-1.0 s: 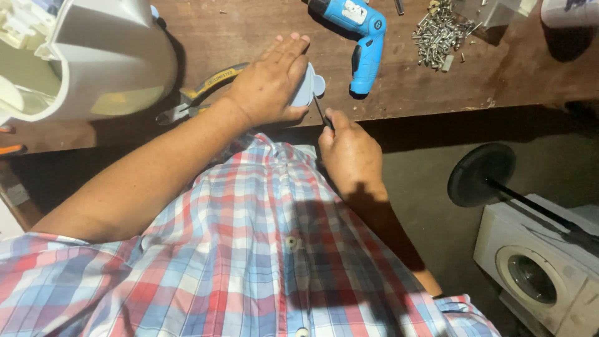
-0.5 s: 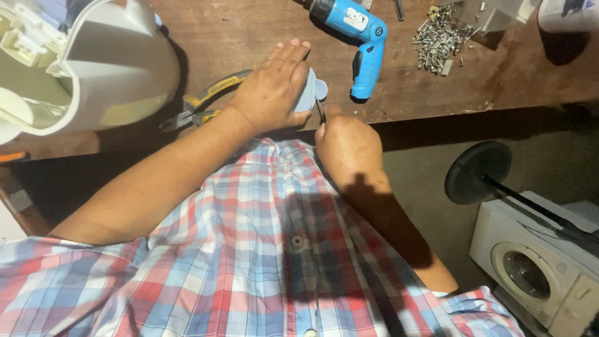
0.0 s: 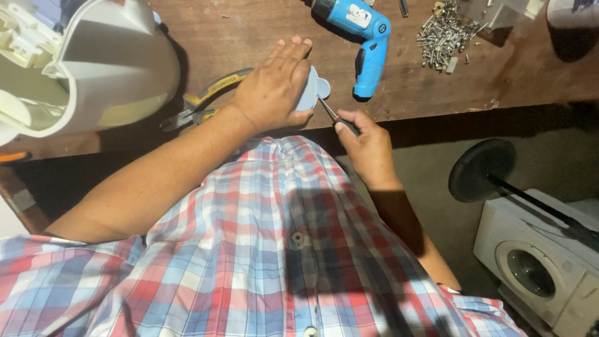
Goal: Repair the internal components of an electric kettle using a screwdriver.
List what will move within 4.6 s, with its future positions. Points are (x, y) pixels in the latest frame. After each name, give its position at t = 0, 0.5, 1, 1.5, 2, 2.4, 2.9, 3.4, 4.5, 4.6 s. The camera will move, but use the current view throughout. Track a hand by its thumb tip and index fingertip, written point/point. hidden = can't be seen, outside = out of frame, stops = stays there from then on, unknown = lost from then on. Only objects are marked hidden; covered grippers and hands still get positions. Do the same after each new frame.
small black-handled screwdriver: (338, 119) (338, 119) (327, 120) (322, 124) (329, 124) (324, 127) (329, 129) (334, 102) (335, 91) (336, 93)
right hand: (340, 125)/(338, 114) (340, 128)/(339, 114) (326, 131)/(331, 114) (322, 136)/(330, 127) (333, 124)/(333, 122) (327, 135)/(329, 127) (332, 137)/(332, 127) (334, 111)/(338, 100) (338, 92)/(338, 96) (336, 100)/(340, 90)

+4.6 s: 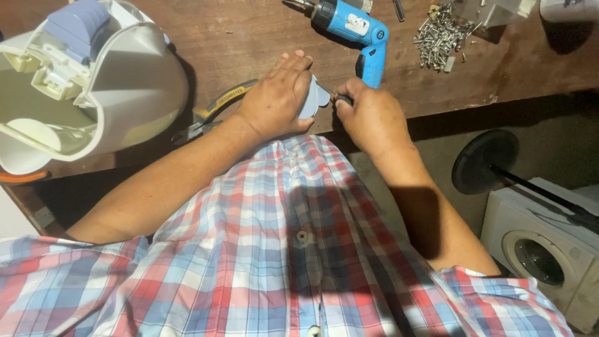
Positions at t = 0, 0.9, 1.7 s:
light blue plastic kettle lid: (312, 96) (314, 98) (278, 93)
small black-handled screwdriver: (338, 97) (338, 102) (322, 60)
left hand: (311, 121)/(309, 74) (312, 123)/(308, 74) (294, 88)/(281, 63)
right hand: (339, 104)/(342, 94) (339, 115)/(340, 97) (303, 100)/(320, 55)

